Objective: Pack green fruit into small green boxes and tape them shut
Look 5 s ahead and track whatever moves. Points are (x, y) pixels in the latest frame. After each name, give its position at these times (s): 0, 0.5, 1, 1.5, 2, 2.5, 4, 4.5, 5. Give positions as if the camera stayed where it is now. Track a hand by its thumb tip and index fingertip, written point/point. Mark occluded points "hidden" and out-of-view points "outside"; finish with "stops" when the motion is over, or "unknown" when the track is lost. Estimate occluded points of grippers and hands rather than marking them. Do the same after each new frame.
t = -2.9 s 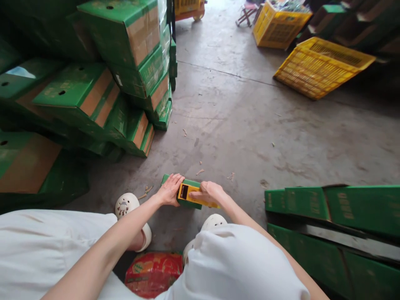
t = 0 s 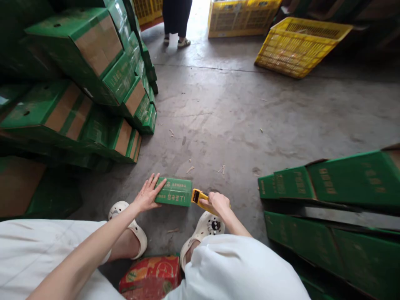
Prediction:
yellow tape dispenser: (205, 201) (203, 186) (201, 196) (193, 197) (223, 189) (224, 190) (168, 191) (192, 202) (188, 198)
small green cardboard box: (173, 192) (175, 190) (180, 190) (180, 190) (180, 190) (180, 190) (157, 191) (159, 191) (161, 192)
left hand: (160, 206)/(166, 181) (175, 211)/(174, 206) (175, 183)/(179, 190) (180, 189)/(178, 192) (152, 185)/(152, 188) (158, 183)/(158, 186) (149, 187)/(145, 182) (150, 188)/(147, 184) (150, 188)/(149, 182)
right hand: (202, 200)/(208, 200) (201, 183)/(208, 193) (198, 194)/(205, 202) (190, 196)/(202, 199) (218, 189)/(232, 190) (217, 190)/(230, 191) (161, 192)/(172, 187) (187, 202)/(198, 206) (180, 197)/(192, 199)

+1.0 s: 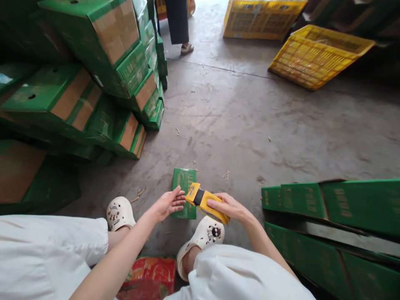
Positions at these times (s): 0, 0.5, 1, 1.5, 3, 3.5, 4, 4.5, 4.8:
yellow tape dispenser: (208, 203) (199, 202) (231, 197) (230, 198) (172, 193) (196, 207) (191, 202) (168, 195) (159, 190)
small green cardboard box: (184, 193) (184, 193) (184, 193) (184, 193) (160, 192) (163, 191) (164, 192) (148, 189) (147, 181)
left hand: (181, 186)/(184, 193) (185, 193)/(183, 195) (157, 184)/(155, 188) (162, 183)/(161, 185) (152, 186)/(148, 180) (153, 187)/(150, 182) (153, 186)/(152, 181) (131, 177)/(132, 174) (148, 201)/(136, 180)
right hand: (206, 201)/(210, 208) (197, 202)/(207, 205) (225, 197)/(239, 199) (223, 197)/(236, 200) (165, 194)/(176, 189) (191, 206)/(202, 212) (184, 199)/(195, 202) (162, 193)/(174, 195) (153, 189)/(164, 190)

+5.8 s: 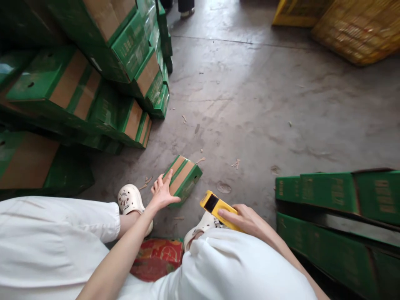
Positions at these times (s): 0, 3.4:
yellow tape dispenser: (220, 210) (172, 181)
right hand: (218, 209)/(228, 219) (157, 177)/(187, 187)

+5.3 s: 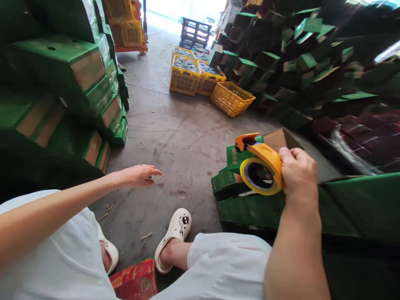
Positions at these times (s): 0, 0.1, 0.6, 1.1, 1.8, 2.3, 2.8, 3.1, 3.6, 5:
yellow tape dispenser: (259, 165) (240, 162) (146, 229) (161, 204) (179, 191) (168, 165) (156, 168) (156, 169) (159, 170) (160, 171)
small green cardboard box: hidden hidden (141, 192) (141, 193) (134, 197) stops
left hand: (152, 181)/(162, 175) (150, 176)/(158, 170) (110, 185)/(119, 179) (127, 201)/(127, 190) (118, 204)/(122, 197) (134, 215)/(138, 214) (136, 210)/(138, 197) (140, 203)/(139, 197) (134, 197)/(138, 190) (134, 215)/(136, 212)
right hand: (280, 150)/(275, 158) (256, 144)/(256, 154) (145, 208)/(148, 211) (147, 197)/(157, 194) (168, 192)/(173, 185) (161, 169)/(160, 170) (143, 180)/(146, 177) (141, 177)/(144, 173) (142, 176)/(144, 172) (146, 176)/(146, 174)

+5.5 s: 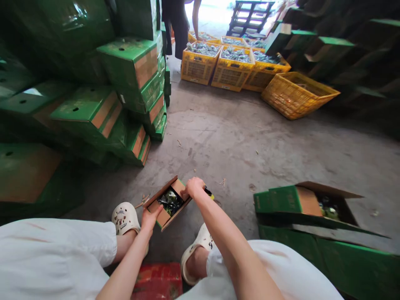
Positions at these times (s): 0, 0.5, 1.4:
yellow tape dispenser: (205, 192) (208, 204) (202, 204)
left hand: (161, 205)/(153, 201) (159, 193)/(153, 190) (147, 189)/(145, 189)
right hand: (184, 194)/(190, 187) (183, 204)/(190, 198) (188, 194)/(193, 195)

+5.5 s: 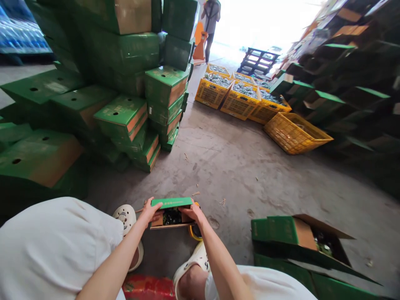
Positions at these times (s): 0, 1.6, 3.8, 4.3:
yellow tape dispenser: (196, 228) (196, 228) hidden (176, 188)
small green cardboard box: (171, 213) (167, 211) (172, 207) (170, 204)
left hand: (163, 199)/(155, 196) (172, 228)/(172, 201) (165, 218)/(173, 204) (165, 212)/(175, 201)

